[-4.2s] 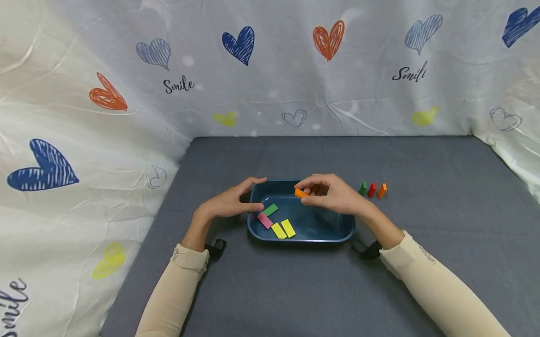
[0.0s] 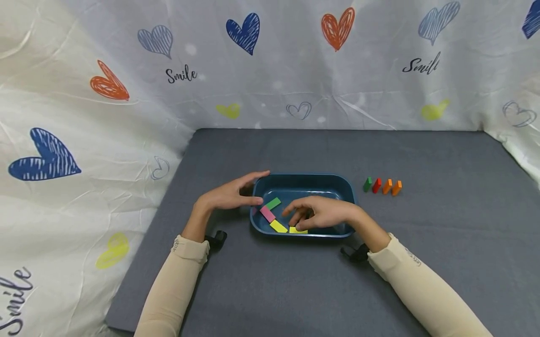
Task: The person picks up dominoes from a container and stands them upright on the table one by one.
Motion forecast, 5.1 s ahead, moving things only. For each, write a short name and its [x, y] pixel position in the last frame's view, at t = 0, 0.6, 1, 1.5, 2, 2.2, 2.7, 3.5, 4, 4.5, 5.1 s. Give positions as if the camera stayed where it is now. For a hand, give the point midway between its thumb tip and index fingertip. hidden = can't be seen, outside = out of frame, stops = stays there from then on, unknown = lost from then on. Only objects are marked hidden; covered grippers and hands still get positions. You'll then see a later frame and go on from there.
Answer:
yellow domino: [298, 230] [299, 231] [300, 231] [301, 231] [303, 231] [308, 226] [373, 187] [418, 179] [407, 188] stops
right hand: [287, 222] [294, 226] [296, 226] [299, 229] [301, 231] [307, 227] [371, 189] [414, 179] [405, 187] [403, 187] [397, 164]

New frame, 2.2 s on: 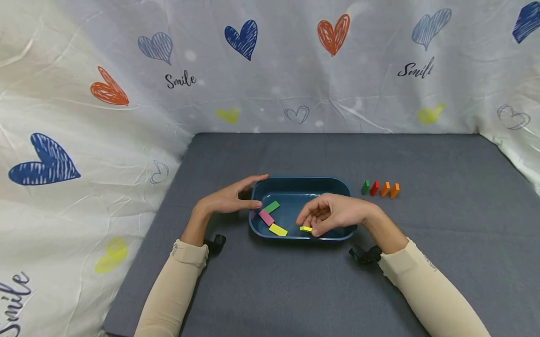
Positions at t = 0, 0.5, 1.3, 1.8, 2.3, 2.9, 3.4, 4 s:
yellow domino: [306, 228] [370, 188] [414, 181] [404, 190] stops
right hand: [305, 230] [368, 191] [411, 181] [402, 189] [400, 189] [393, 166] [322, 184] [282, 208]

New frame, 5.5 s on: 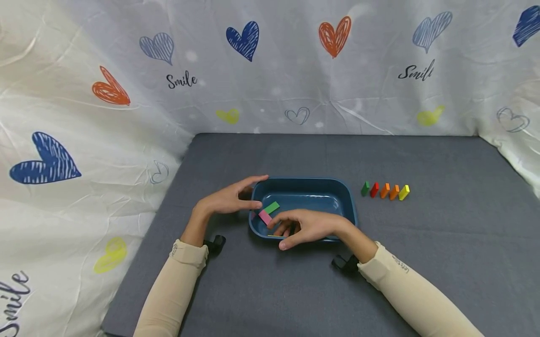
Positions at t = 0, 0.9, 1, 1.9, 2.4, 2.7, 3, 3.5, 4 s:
yellow domino: [278, 235] [281, 234] [283, 234] [291, 229] [344, 185] [387, 174] [417, 174] [428, 188] [414, 195]
right hand: [272, 237] [279, 232] [280, 232] [289, 231] [342, 190] [384, 178] [414, 178] [425, 189] [411, 194]

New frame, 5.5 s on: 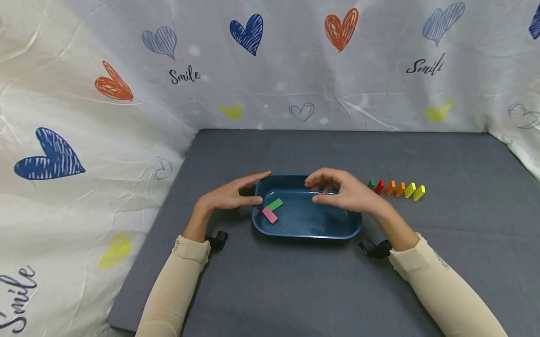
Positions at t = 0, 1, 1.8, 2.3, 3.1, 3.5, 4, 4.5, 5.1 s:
pink domino: [270, 215] [281, 217] [286, 226] [287, 232] [288, 234] [292, 232] [295, 232] [315, 215] [423, 171]
right hand: [308, 193] [280, 220] [283, 224] [285, 230] [287, 231] [289, 231] [293, 234] [312, 217] [418, 172]

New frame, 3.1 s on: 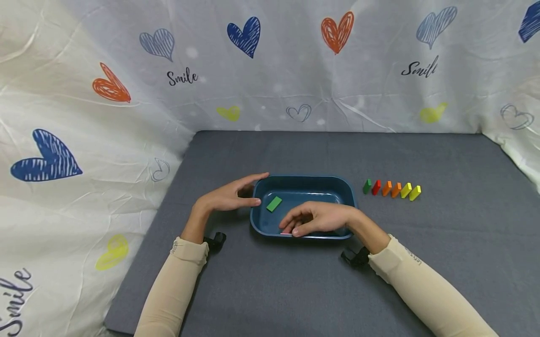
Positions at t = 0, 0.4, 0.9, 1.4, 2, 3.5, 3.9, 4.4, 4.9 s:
pink domino: [286, 234] [290, 232] [293, 233] [312, 215] [418, 171] [427, 197] stops
right hand: [285, 232] [287, 231] [291, 235] [310, 217] [414, 172] [423, 196] [429, 177] [336, 187] [288, 201]

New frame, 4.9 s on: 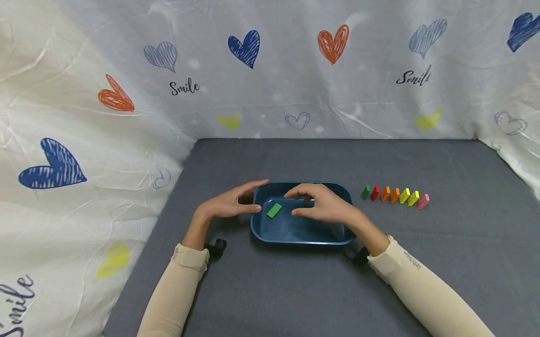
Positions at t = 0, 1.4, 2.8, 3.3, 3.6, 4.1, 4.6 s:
light green domino: [274, 211] [281, 218] hidden [282, 238] [285, 237] [287, 237] [305, 226]
right hand: [287, 207] [280, 220] [277, 236] [280, 235] [282, 235] [285, 238] [304, 229]

